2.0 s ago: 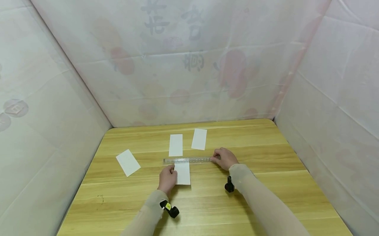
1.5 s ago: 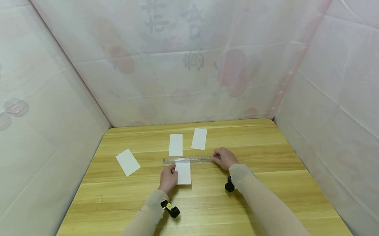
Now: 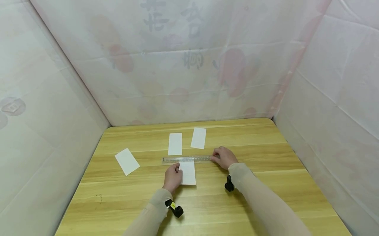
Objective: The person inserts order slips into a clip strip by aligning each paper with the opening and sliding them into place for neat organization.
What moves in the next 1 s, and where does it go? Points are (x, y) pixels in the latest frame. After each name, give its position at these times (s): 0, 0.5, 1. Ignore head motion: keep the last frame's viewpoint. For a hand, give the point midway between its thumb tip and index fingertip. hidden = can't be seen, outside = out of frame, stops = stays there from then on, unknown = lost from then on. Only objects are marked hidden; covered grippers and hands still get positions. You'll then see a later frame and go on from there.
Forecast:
right hand: (217, 159) (226, 156) unknown

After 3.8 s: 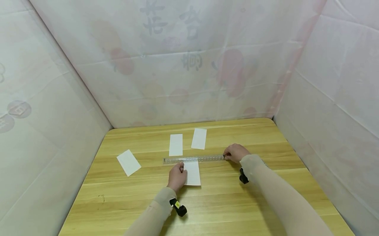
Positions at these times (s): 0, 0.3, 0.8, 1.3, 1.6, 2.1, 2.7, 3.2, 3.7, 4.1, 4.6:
white paper order slip: (192, 172) (192, 172) (193, 172) (194, 172) (194, 172) (196, 172) (197, 172) stops
left hand: (190, 167) (191, 167) (192, 167) (192, 167) (193, 167) (194, 167) (195, 167) stops

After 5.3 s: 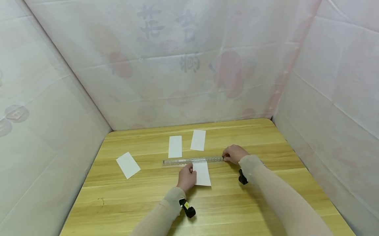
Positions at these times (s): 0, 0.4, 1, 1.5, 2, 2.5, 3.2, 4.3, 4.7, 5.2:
white paper order slip: (201, 172) (203, 173) (204, 173) (206, 173) (207, 173) (208, 173) (207, 174) (209, 173) stops
left hand: (199, 168) (201, 170) (202, 168) (205, 170) (205, 168) (205, 168) (205, 171) (205, 169) (207, 170) (209, 170)

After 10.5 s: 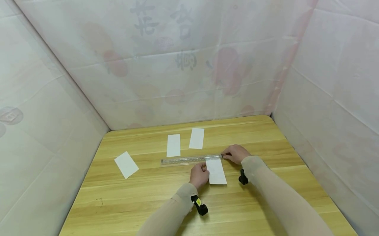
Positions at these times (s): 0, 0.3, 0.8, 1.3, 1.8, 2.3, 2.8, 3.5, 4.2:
left hand: (213, 169) (213, 168) (213, 169) (214, 168) (215, 168) (215, 168) (215, 168) (226, 183) (208, 166)

